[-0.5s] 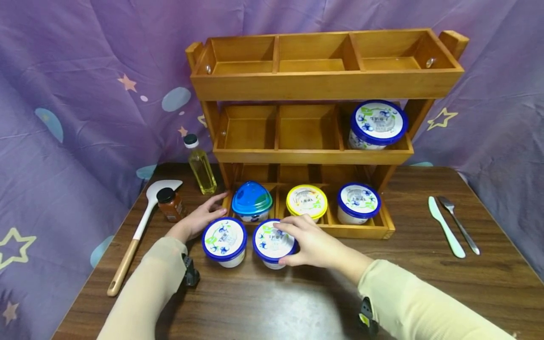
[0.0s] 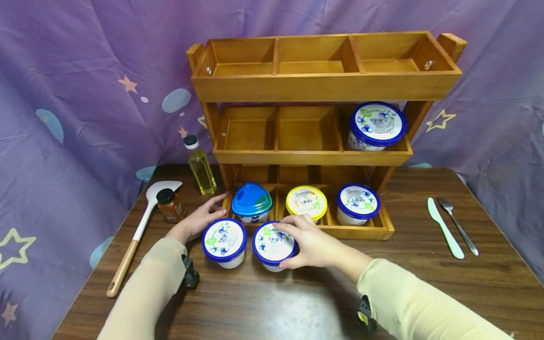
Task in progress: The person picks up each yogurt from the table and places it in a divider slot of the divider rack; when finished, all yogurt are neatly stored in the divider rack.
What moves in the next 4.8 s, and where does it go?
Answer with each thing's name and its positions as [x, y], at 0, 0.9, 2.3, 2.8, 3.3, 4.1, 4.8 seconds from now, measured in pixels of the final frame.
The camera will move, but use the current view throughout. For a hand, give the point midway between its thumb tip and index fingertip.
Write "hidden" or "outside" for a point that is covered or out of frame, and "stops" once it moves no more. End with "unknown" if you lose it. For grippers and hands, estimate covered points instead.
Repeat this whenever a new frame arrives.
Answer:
white yogurt tub with blue-rimmed lid: [275, 246] [275, 246] [298, 183] [314, 149] [317, 134] [311, 130] [309, 127]
right hand: [284, 244] [281, 247] [307, 190] [321, 157] [327, 145] [318, 144] [315, 137]

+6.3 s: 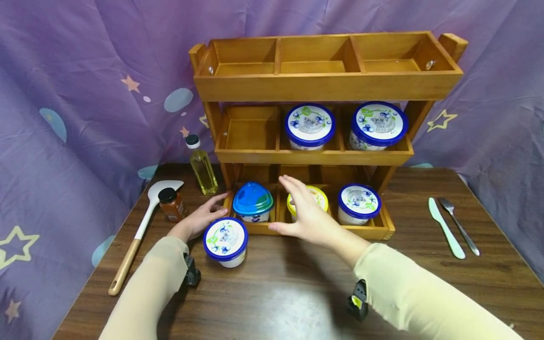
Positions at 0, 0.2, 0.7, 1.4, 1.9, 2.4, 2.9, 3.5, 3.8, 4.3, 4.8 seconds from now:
white yogurt tub with blue-rimmed lid: [226, 242] [226, 242] [226, 242] [224, 242] [224, 244] [226, 250] [230, 247] [239, 211] [251, 164] [244, 137] [243, 128]
right hand: [283, 201] [268, 212] [243, 240] [234, 241] [232, 241] [235, 249] [238, 251] [248, 216] [259, 174] [254, 149] [255, 143]

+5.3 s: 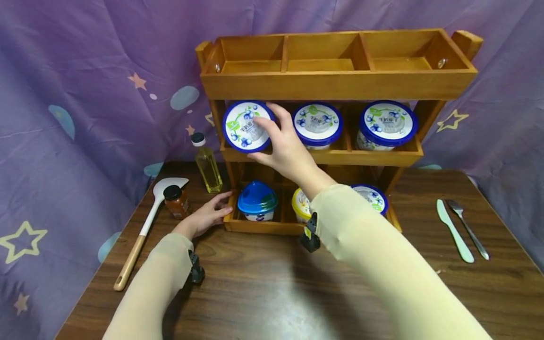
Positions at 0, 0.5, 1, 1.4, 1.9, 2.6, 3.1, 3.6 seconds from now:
right hand: [260, 139] [259, 136] [258, 133] [260, 135] [263, 142] [294, 185] [333, 201] [366, 204]

